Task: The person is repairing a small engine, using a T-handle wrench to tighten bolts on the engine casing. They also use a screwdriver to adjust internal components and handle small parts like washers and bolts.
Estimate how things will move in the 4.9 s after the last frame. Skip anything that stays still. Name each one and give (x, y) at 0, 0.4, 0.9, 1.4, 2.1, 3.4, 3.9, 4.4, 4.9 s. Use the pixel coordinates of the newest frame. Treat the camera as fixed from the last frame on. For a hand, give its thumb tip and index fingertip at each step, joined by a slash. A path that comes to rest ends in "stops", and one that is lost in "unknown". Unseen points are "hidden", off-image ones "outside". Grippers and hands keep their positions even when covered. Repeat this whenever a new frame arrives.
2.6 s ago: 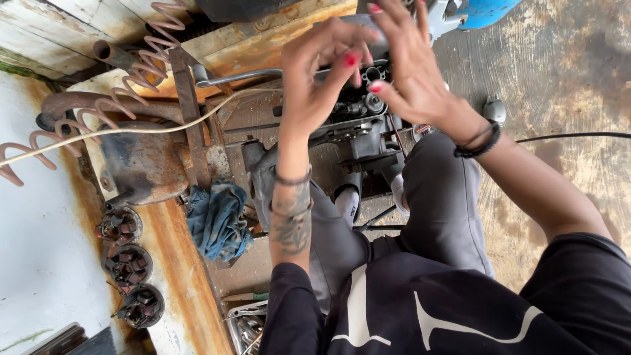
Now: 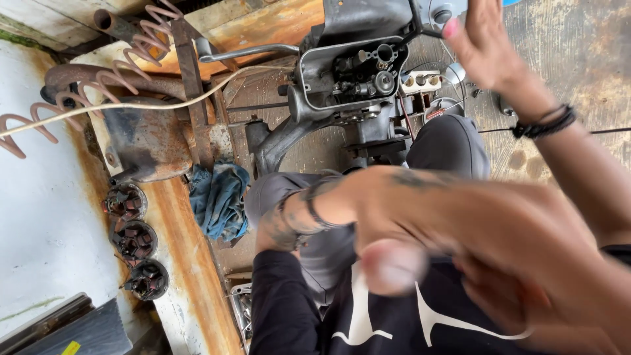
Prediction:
left hand: (411, 242)/(570, 215) (336, 16)/(342, 26) (330, 66)/(316, 51) (336, 69)/(324, 48) (332, 63)/(314, 50) (334, 59)/(314, 50) (338, 61)/(320, 55) stops
right hand: (449, 23)/outside (356, 94)/(345, 16) (320, 12)/outside outside (426, 52)/(414, 1) unknown

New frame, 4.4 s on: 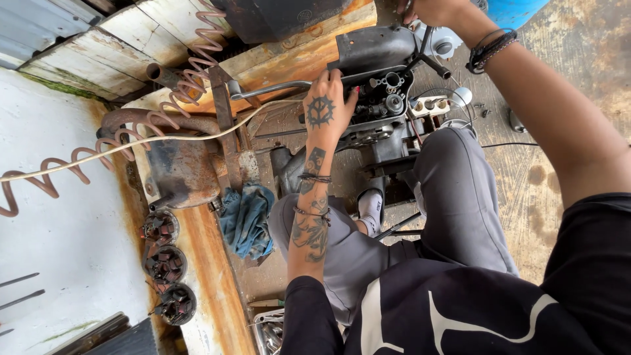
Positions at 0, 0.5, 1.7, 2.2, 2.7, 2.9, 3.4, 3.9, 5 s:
right hand: (424, 6)/(400, 14) outside/(435, 3) (484, 26)/(474, 56) (483, 60)/(467, 73) (448, 20)/(416, 13) (429, 41)/(390, 32) (409, 43)/(410, 69) (421, 30)/(414, 42) (437, 71)/(415, 52)

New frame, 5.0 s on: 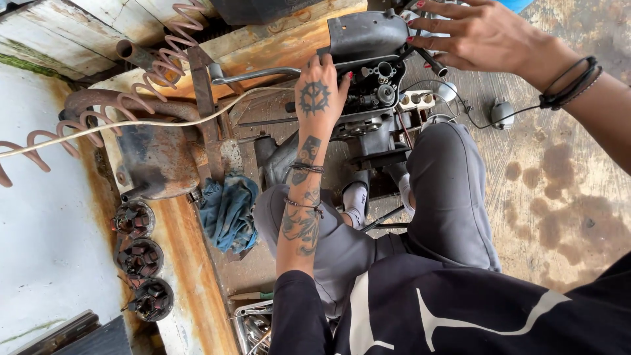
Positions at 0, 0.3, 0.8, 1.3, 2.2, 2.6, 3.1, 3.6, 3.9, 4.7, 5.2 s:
Y-shaped metal socket wrench: (416, 45) (415, 46) (415, 51) (408, 33) (410, 38) (412, 47) (415, 45) (418, 46) (418, 52) (417, 47) (411, 40)
right hand: (435, 60)/(412, 40) (431, 61)/(410, 37) (399, 66)/(418, 36) (394, 40)/(427, 41) (405, 42)/(439, 66) (450, 78)/(435, 28) (439, 72)/(401, 39) (405, 61)/(411, 39) (405, 58)/(419, 39) (420, 81)/(413, 42) (442, 69)/(404, 29)

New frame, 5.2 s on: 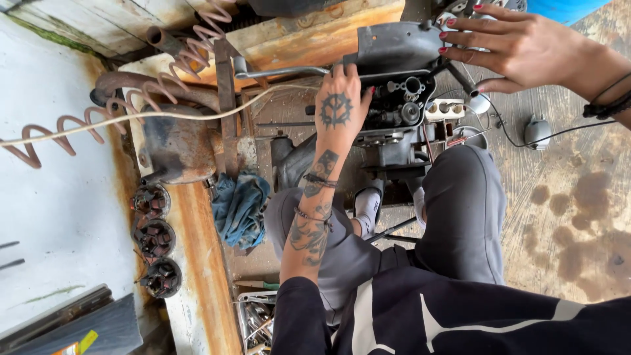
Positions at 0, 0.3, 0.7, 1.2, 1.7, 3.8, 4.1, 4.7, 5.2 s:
Y-shaped metal socket wrench: (447, 63) (445, 61) (452, 62) (452, 66) (459, 45) (476, 61) (449, 65) (449, 68) (456, 68)
left hand: (369, 87)/(351, 79) (381, 78)/(362, 67) (401, 61)/(393, 50) (427, 63)/(423, 49) (485, 80)/(473, 100) (443, 38)/(469, 58) (402, 28)/(441, 39) (411, 5)/(413, 36) outside/(433, 12)
right hand: (477, 96)/(441, 49) (465, 101)/(442, 51) (460, 98)/(457, 53) (453, 94)/(458, 57) outside/(451, 0) unknown

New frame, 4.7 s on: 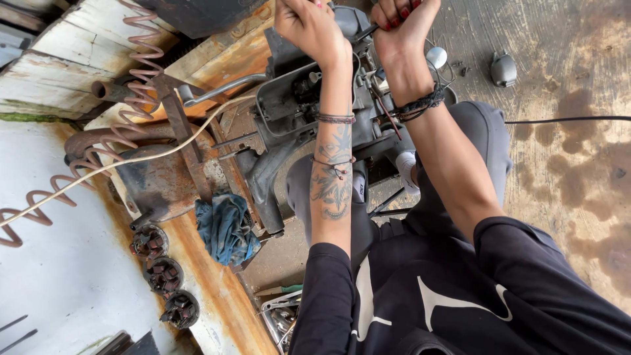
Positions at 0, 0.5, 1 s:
left hand: outside/(305, 19) outside outside
right hand: outside/(417, 11) outside/(419, 8) outside

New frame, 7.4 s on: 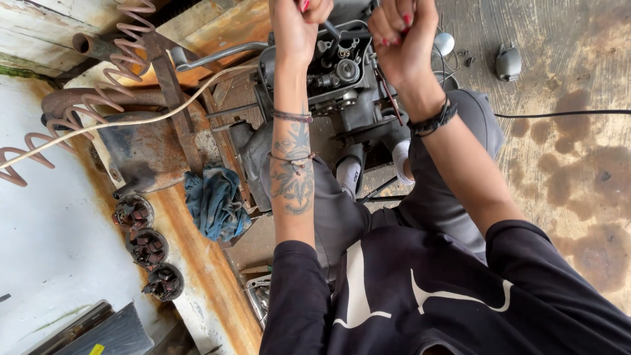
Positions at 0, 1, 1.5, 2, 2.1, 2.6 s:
right hand: outside/(411, 26) outside/(407, 36) outside/(413, 39) outside/(407, 27) outside/(404, 21) outside/(393, 17)

